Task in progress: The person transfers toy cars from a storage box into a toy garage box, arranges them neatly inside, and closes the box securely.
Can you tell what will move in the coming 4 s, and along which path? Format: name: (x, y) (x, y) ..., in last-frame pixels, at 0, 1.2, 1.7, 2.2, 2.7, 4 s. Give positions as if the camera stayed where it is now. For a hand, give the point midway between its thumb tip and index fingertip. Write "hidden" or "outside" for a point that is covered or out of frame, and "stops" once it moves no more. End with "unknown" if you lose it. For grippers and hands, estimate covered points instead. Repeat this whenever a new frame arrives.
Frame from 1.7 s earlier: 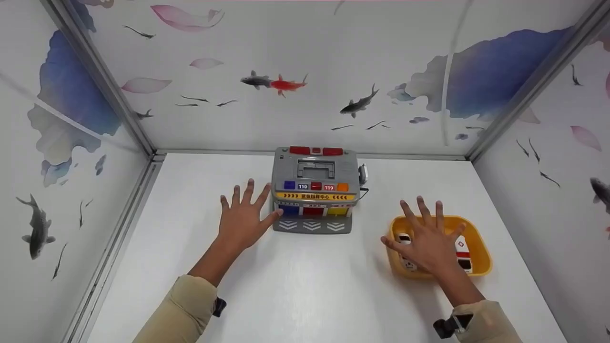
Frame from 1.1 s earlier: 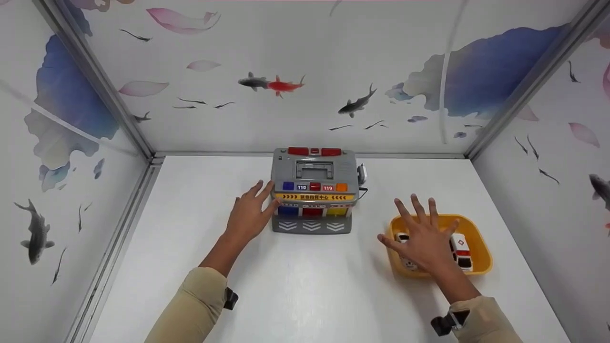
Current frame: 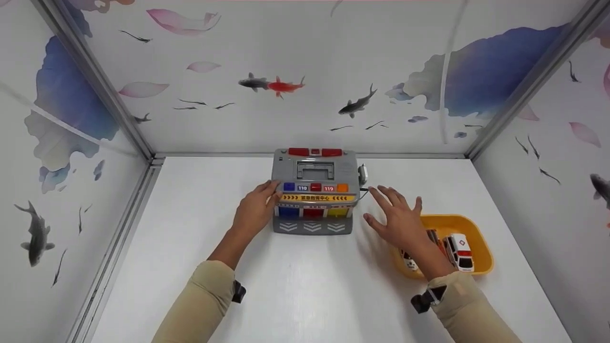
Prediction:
right hand: (371, 203) (351, 202) (353, 202) (355, 207) (399, 222) (453, 254)

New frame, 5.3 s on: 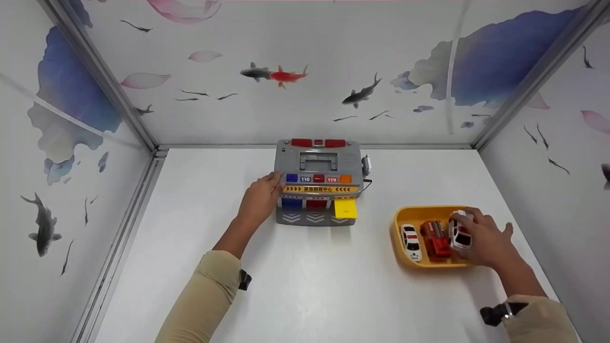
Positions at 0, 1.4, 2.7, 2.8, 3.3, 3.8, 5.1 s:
white toy ambulance: (460, 232) (388, 229) (344, 239) (343, 239) (341, 232) (340, 225) hidden
right hand: (454, 235) (383, 232) (341, 240) (341, 240) (344, 235) (346, 226) (344, 229)

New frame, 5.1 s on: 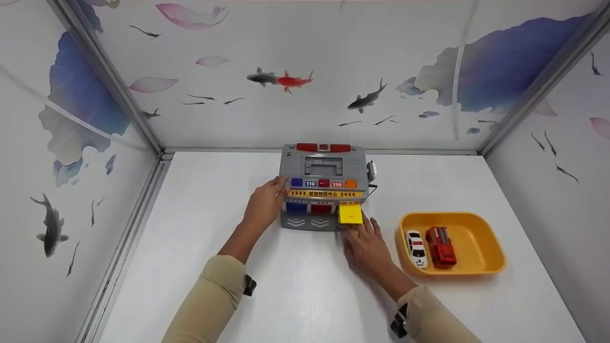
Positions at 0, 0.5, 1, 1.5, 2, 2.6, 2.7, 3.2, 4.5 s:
right hand: (349, 234) (347, 233) (349, 231) (343, 228) (345, 235) (352, 242) (356, 241) (357, 221) (350, 208)

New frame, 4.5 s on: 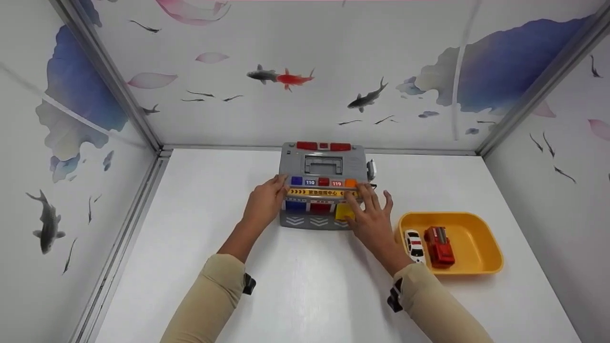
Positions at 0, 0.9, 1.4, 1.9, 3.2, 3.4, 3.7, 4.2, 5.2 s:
right hand: (349, 206) (351, 201) (349, 201) (349, 202) (347, 203) (348, 199) (336, 199) (324, 199) (327, 198)

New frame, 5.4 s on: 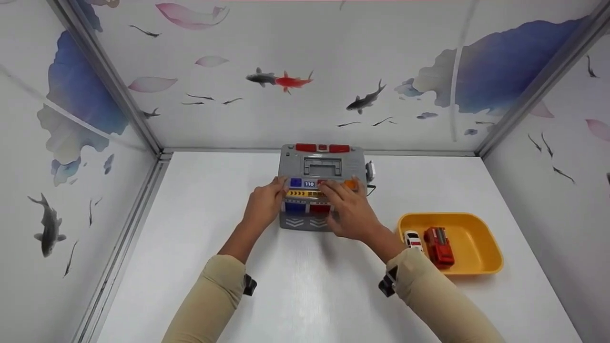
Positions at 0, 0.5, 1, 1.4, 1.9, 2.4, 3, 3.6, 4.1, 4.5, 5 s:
right hand: (328, 200) (333, 198) (332, 200) (338, 202) (369, 206) (399, 219) (427, 235) (431, 249) (431, 247) (435, 242) (429, 232)

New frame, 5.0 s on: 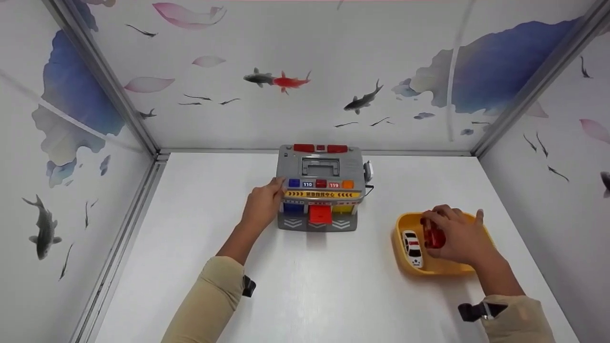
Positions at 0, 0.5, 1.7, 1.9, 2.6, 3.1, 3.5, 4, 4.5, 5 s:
red toy fire truck: (434, 234) (422, 228) (381, 236) (371, 239) (349, 241) (336, 243) (327, 243) (319, 242) (317, 238) (315, 233)
right hand: (427, 232) (417, 227) (374, 236) (364, 237) (343, 242) (330, 243) (320, 243) (315, 242) (320, 243) (321, 238)

